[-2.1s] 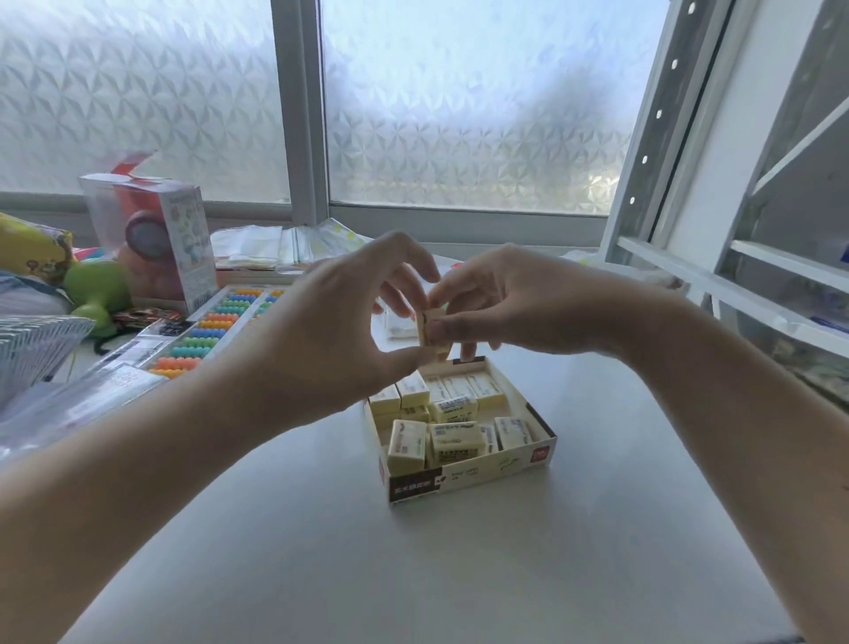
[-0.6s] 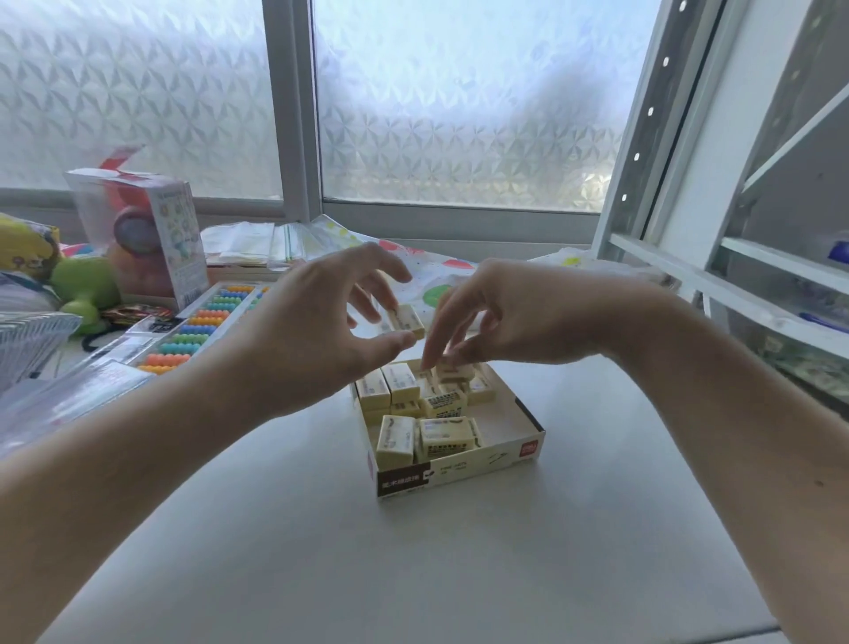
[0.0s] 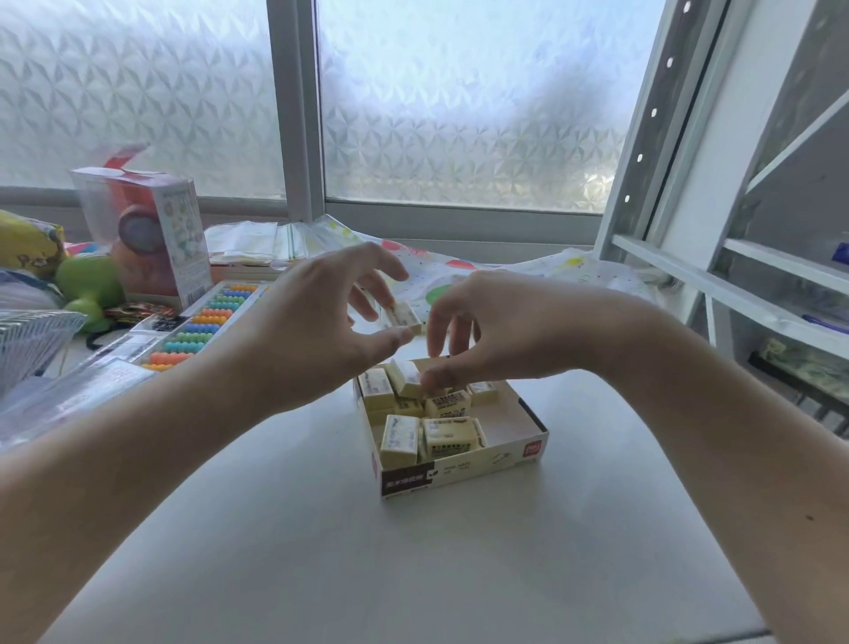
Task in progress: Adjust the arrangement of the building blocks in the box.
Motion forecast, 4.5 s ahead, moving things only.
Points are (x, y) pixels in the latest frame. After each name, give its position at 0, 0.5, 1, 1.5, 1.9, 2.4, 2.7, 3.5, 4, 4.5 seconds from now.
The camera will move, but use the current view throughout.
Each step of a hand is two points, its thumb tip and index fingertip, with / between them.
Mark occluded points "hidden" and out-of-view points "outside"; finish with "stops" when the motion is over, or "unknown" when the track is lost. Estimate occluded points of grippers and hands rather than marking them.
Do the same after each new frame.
shallow cardboard box: (451, 428) (451, 428) (446, 420) (440, 426) (431, 438) (433, 445) (432, 444) (431, 436) stops
small cream block: (402, 319) (403, 323) (410, 333) (418, 336) (468, 380) (500, 430) (497, 432) (467, 486) stops
small cream block: (444, 377) (494, 412) (486, 396) (477, 395) (480, 414) stops
small cream block: (448, 404) (448, 404) (448, 404) (448, 404) (448, 404) (448, 404) (448, 404) (448, 404) (440, 377) (447, 343)
left hand: (419, 328)/(411, 273) (419, 331)/(413, 280) (428, 343)/(424, 293) (428, 347)/(431, 304) (486, 389)/(472, 366) (507, 446)/(507, 433) (498, 432)/(499, 434) (440, 388)/(420, 381) (439, 373)/(430, 372) (420, 365)/(431, 331)
right hand: (413, 380)/(429, 357) (491, 415)/(469, 397) (486, 414)/(442, 360) (472, 414)/(458, 378) (471, 318)/(466, 327) (447, 358)/(463, 376) (450, 357)/(472, 375) (442, 354)/(447, 368) (434, 325)/(443, 356) (459, 376)/(431, 332)

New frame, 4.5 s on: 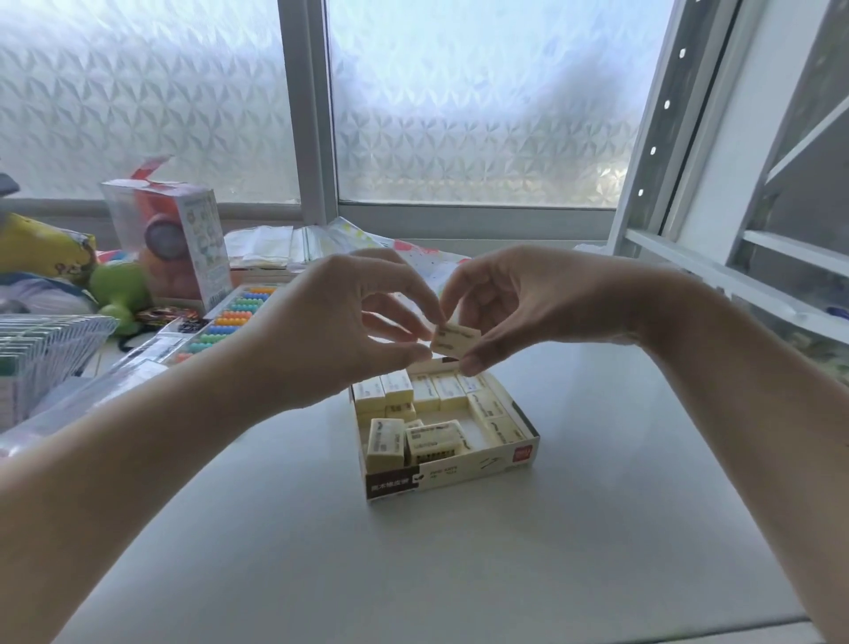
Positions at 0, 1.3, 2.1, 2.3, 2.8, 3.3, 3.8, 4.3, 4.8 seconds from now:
shallow cardboard box: (444, 428) (436, 441) (403, 456) stops
small cream block: (455, 341) (468, 389) (463, 421) (444, 438) (444, 437) (450, 438) (457, 441) (438, 456) (446, 444)
small cream block: (435, 441) (410, 454) (380, 462) stops
small cream block: hidden hidden hidden (429, 473) (429, 473) (432, 474) (439, 471) (416, 427) (415, 361)
left hand: (431, 363)/(441, 330) (444, 441)/(476, 430) (421, 453)/(432, 433) (402, 402)/(417, 375) (421, 414)/(421, 397) (473, 490)/(443, 461) (473, 488)/(455, 450) (436, 432)/(426, 408) (402, 360)/(440, 356)
right hand: (469, 373)/(442, 331) (464, 376)/(446, 376) (466, 433)/(447, 390) (445, 459)/(428, 410) (433, 446)/(413, 434) (430, 454)/(438, 428) (430, 456)/(433, 433) (409, 458)/(421, 441) (454, 339)/(429, 342)

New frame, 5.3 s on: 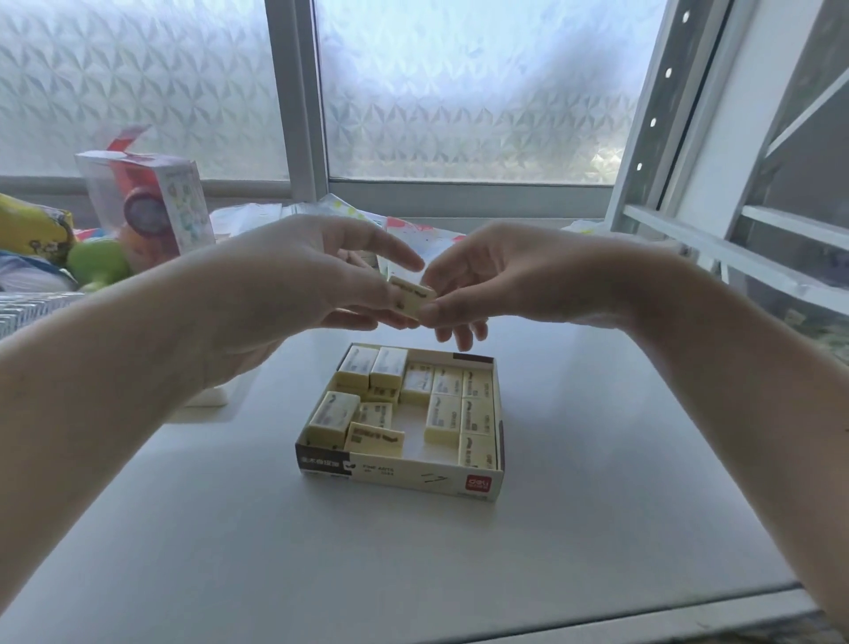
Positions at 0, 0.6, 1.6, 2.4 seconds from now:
small cream block: (411, 299) (434, 306) (447, 443) (441, 445)
left hand: (401, 308)/(419, 282) (456, 346)/(471, 287) (478, 475)/(471, 433) (473, 455)/(462, 420)
right hand: (422, 319)/(425, 335) (447, 310)/(459, 334) (444, 368)/(449, 377) (446, 366)/(452, 377)

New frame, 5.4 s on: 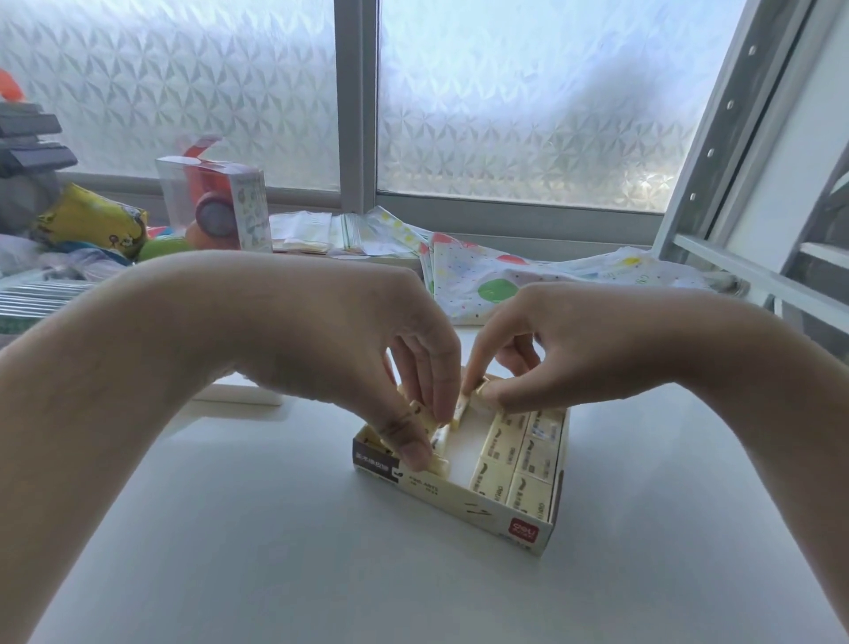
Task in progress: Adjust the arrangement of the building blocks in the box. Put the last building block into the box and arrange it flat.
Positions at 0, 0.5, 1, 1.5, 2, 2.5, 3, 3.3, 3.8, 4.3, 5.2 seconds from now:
small cream block: (414, 425) (406, 439) (419, 442) stops
small cream block: hidden hidden (443, 439) (443, 439) (443, 439) (443, 439) (443, 439) (443, 439) (443, 439) (450, 411) (495, 411)
small cream block: (480, 393) (484, 385) (479, 355) (489, 408) (491, 409) (478, 411) stops
left hand: (467, 459)/(490, 424) (465, 453)/(461, 423) (506, 397)/(495, 334) (505, 430)/(513, 400) (509, 422)/(501, 412) (477, 408)/(476, 400) (478, 410)/(472, 392) (437, 388)/(450, 360) (437, 405)/(452, 372) stops
right hand: (473, 391)/(454, 399) (489, 391)/(493, 381) (481, 362)/(486, 371) (518, 386)/(523, 403) (518, 390)/(522, 403) (508, 387)/(512, 395) (504, 387)/(506, 396) (504, 387)/(506, 398) (444, 458)/(435, 430) (445, 442)/(437, 410) (481, 424)/(455, 426)

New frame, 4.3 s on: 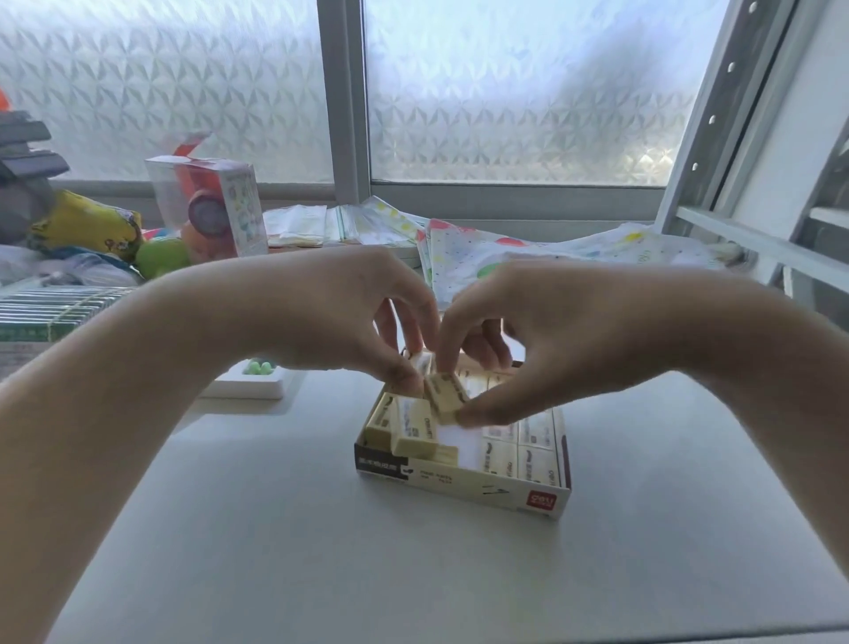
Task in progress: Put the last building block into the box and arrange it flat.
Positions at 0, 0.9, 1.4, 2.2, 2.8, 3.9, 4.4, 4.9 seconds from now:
shallow cardboard box: (464, 437) (464, 437) (464, 437) (464, 437) (464, 437) (461, 454) stops
small cream block: (414, 428) (414, 428) (414, 428) (414, 428) (414, 428) (414, 428) (402, 467) (408, 384)
small cream block: (415, 370) (416, 370) (413, 371) (415, 370) (432, 407) (426, 432) (426, 435) (427, 440)
small cream block: (447, 396) (493, 393) (455, 423) (465, 437) stops
left hand: (435, 393)/(451, 364) (440, 392)/(449, 361) (443, 391)/(462, 368) (442, 395)/(456, 355) (461, 421)/(468, 398) (456, 419)/(461, 396) (412, 530)/(462, 444) (444, 422)/(473, 370)
right hand: (444, 426)/(435, 396) (481, 407)/(454, 410) (442, 441)/(412, 407) (445, 402)/(450, 404) (459, 333)/(481, 346) (450, 371)/(482, 389) stops

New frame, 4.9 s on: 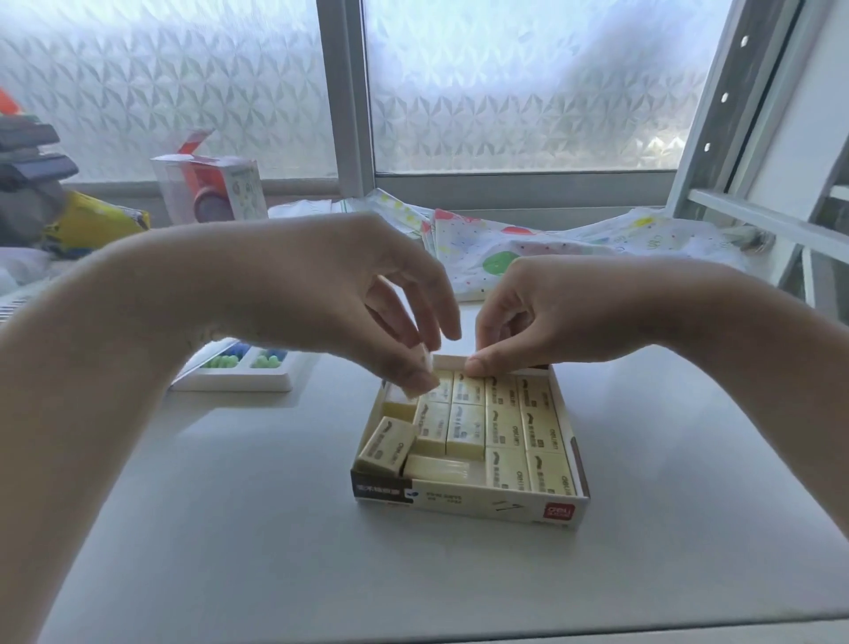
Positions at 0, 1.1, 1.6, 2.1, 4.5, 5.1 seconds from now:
small cream block: (438, 469) (438, 469) (438, 469) (438, 469) (446, 395) (501, 339)
small cream block: (386, 446) (386, 446) (402, 420) (417, 393) hidden (453, 403)
small cream block: (411, 373) (478, 426) (474, 415) (489, 371) (501, 442) (501, 442)
small cream block: hidden hidden hidden (383, 457) (382, 450) (458, 351)
left hand: (448, 411)/(476, 358) (491, 444)/(513, 396) unknown
right hand: (454, 362)/(487, 384) (462, 370)/(503, 387) (474, 332)/(477, 341) (465, 387)/(472, 374) (433, 426)/(433, 387) (482, 359)/(484, 344)

